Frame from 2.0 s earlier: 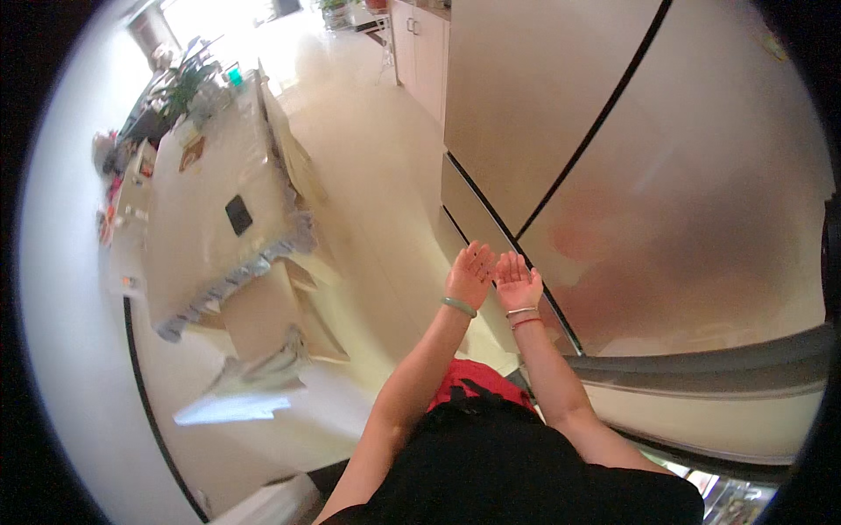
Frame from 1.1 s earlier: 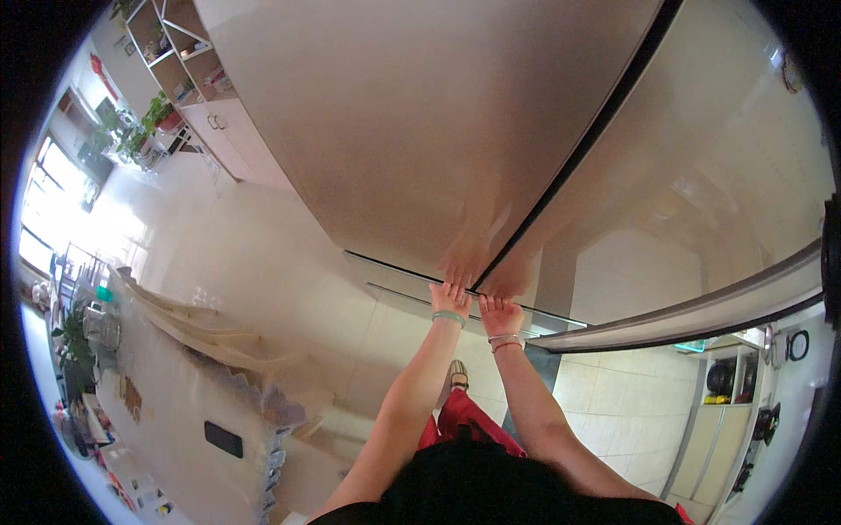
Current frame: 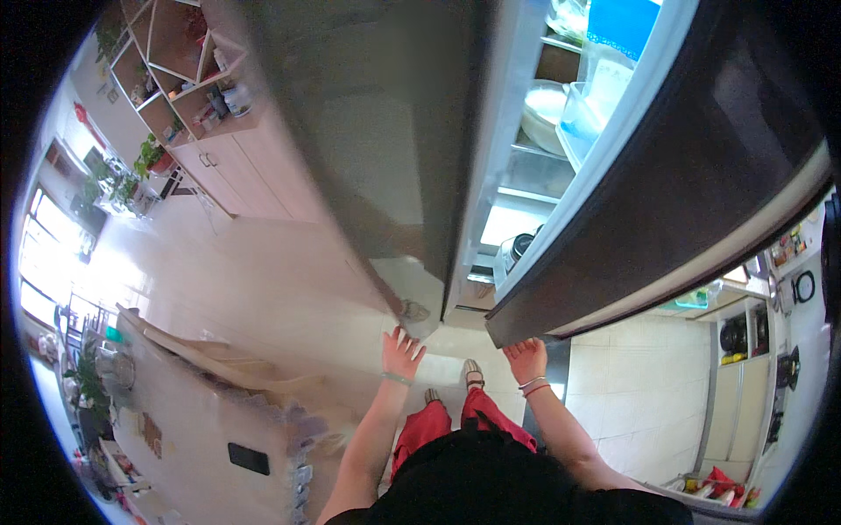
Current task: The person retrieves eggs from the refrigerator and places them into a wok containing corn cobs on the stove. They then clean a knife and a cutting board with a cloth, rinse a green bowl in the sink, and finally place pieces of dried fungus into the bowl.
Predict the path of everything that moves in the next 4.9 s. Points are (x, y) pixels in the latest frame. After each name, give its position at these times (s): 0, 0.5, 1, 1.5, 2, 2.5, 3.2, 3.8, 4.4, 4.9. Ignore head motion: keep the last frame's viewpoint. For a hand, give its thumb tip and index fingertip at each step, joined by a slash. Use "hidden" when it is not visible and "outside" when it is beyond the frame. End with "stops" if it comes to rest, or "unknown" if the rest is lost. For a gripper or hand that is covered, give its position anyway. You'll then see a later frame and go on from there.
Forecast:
left-hinged refrigerator door: (381, 151) (210, 232) (195, 265) (195, 265) (195, 265) (195, 265) (195, 265) (195, 265) (195, 265) (197, 257)
right-hinged refrigerator door: (664, 184) (692, 278) (646, 303) stops
pale green egg: hidden (371, 260) (371, 260) (371, 260) (371, 260) (387, 291) (411, 337) (404, 346) (393, 372) (349, 396)
whitish egg: hidden (373, 324) (373, 324) (373, 324) (373, 324) (373, 324) (373, 324) (363, 312) (384, 348) (336, 382)
left hand: (384, 332)/(401, 327) (316, 358)/(329, 351) (387, 371)/(397, 368) (397, 341)/(399, 326) (399, 335)/(404, 323) (390, 325)/(390, 311) (386, 332)/(397, 322) (378, 334)/(392, 323) (375, 346)/(389, 335) (325, 380)/(333, 370)
right hand: (534, 337)/(522, 336) (565, 362)/(557, 353) (523, 380)/(510, 380) (370, 308)/(366, 303) (378, 296)/(378, 288) (372, 266)/(362, 260) (392, 326)/(379, 310) (372, 315)/(366, 308) (388, 360)/(383, 338) (330, 369)/(350, 314)

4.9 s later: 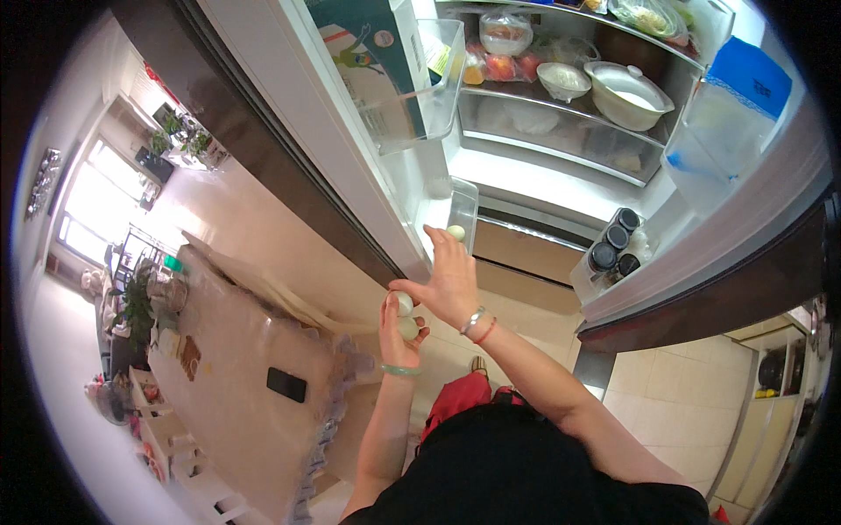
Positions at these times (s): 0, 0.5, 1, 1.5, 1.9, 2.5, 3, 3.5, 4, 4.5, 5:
left-hinged refrigerator door: (309, 144) (345, 122) (436, 122) (478, 98) (487, 65) (483, 64) (483, 72) (483, 72) (483, 72) hidden hidden
right-hinged refrigerator door: (716, 236) (716, 236) (732, 233) (744, 249) (733, 203) (701, 172) (700, 185) (649, 115) (649, 115) hidden hidden
pale green egg: (407, 328) (416, 328) (455, 312) (485, 294) (509, 254) (521, 249) (522, 273) (580, 298) (682, 356) (728, 384) (775, 387)
whitish egg: (401, 303) (413, 306) (460, 291) (499, 268) (526, 226) (536, 220) (544, 243) (613, 279) (713, 351) (752, 386) (788, 388)
left hand: (392, 297)/(400, 293) (404, 299)/(404, 289) (458, 282)/(446, 272) (496, 258)/(498, 256) (526, 214)/(527, 220) (537, 209)/(537, 214) (542, 232)/(549, 241) (617, 264)/(617, 278) (720, 341)/(714, 351) (763, 364)/(752, 386) (794, 377)/(789, 388)
right hand: (401, 282)/(431, 233) (427, 260)/(465, 215) (606, 353)/(591, 345) (610, 329)/(606, 314) (592, 307)/(578, 298) (584, 272)/(567, 264) (581, 251)/(560, 249) (642, 285)/(622, 270) (720, 367)/(716, 350) (756, 393)/(754, 387) (788, 396)/(788, 390)

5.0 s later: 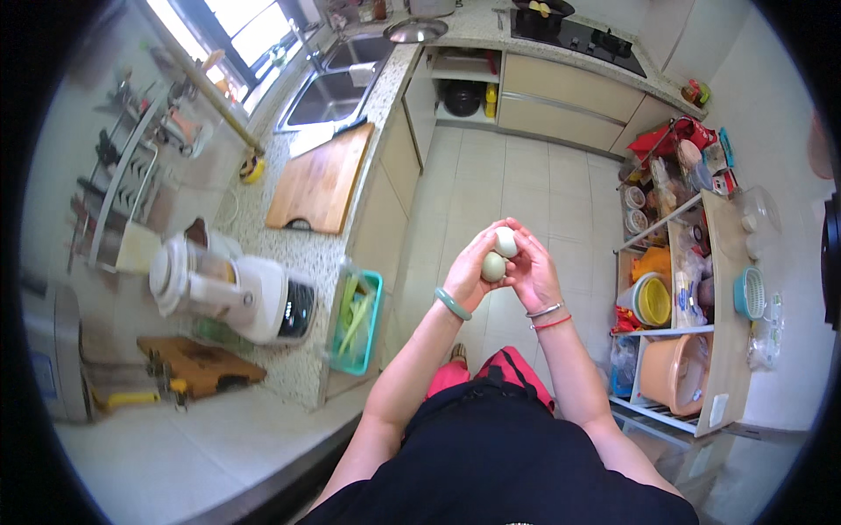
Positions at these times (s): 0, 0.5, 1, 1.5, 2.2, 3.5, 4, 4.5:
pale green egg: (493, 266) (540, 126) (549, 61) (545, 16) (555, 16) hidden hidden (523, 9)
whitish egg: (505, 241) (546, 119) (560, 60) (555, 11) (559, 11) (524, 8) stops
left hand: (485, 229)/(504, 226) (529, 108)/(542, 110) (539, 52)/(555, 56) (538, 9)/(552, 14) (558, 20)/(552, 15) (525, 15)/(522, 14) (531, 7)/(528, 5) outside
right hand: (523, 234)/(509, 224) (557, 117)/(545, 117) (569, 61)/(558, 61) (558, 15)/(554, 16) (558, 15)/(561, 12) (525, 12)/(524, 8) (539, 1)/(536, 6) (545, 3)/(542, 6)

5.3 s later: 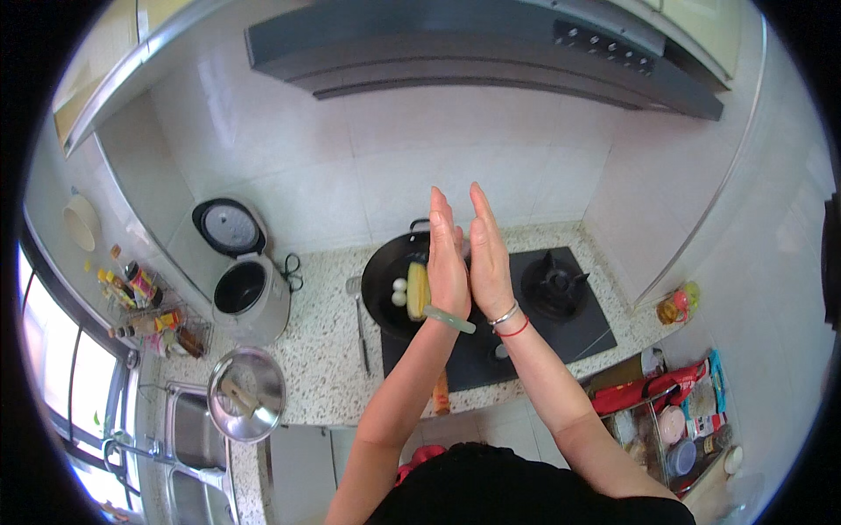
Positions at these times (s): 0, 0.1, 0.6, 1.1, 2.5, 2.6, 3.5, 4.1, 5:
left hand: (429, 215)/(434, 193) (455, 192)/(445, 158) (507, 88)/(497, 65) (556, 111)/(538, 93) (516, 125)/(527, 96) (481, 143)/(497, 108) (556, 162)/(552, 130) (503, 161)/(498, 125) unknown
right hand: (477, 222)/(477, 191) (490, 205)/(496, 160) (541, 81)/(554, 21) (712, 165)/(729, 156) (533, 119)/(537, 39) (459, 136)/(450, 40) (623, 208)/(635, 153) (524, 67)/outside (732, 168)/(699, 119)

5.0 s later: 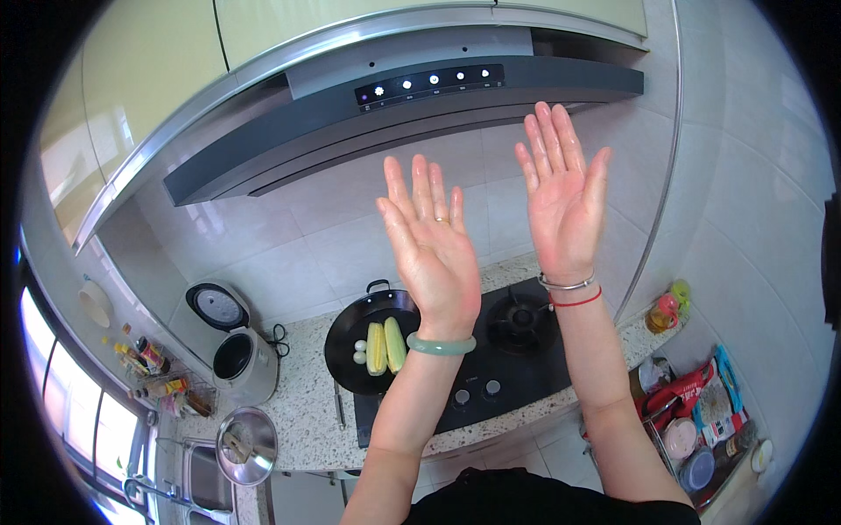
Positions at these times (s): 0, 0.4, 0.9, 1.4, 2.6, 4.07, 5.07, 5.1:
right hand: (612, 152)/(557, 111) (595, 189)/(541, 153) (569, 202)/(517, 172) (551, 207)/(499, 178) (491, 181)/(445, 160) (414, 138)/(393, 94) stops

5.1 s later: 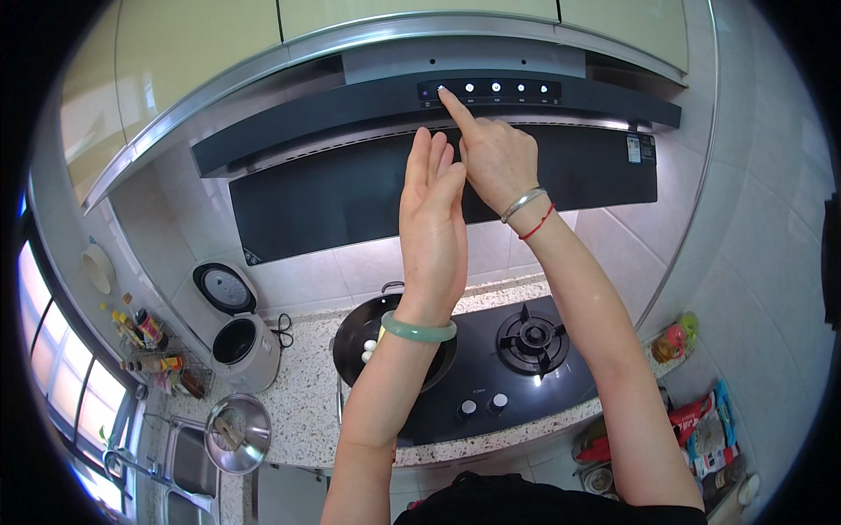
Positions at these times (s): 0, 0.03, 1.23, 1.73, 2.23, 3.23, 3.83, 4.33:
steel and glass wok lid: (238, 433) (238, 433) (238, 433) (238, 433) (238, 433) (233, 437) (254, 399) (378, 346)
left hand: (454, 166)/(427, 137) (455, 167)/(427, 138) (450, 350)/(452, 331) (370, 377)/(370, 364) (244, 413)/(244, 409) (232, 439)/(238, 437) (252, 402)/(263, 398) (381, 337)/(391, 339)
right hand: (470, 140)/(450, 95) (471, 140)/(451, 95) (480, 330)/(468, 322) (406, 353)/(397, 348) (260, 402)/(267, 393) (240, 436)/(248, 446) (270, 402)/(272, 414) (395, 342)/(388, 353)

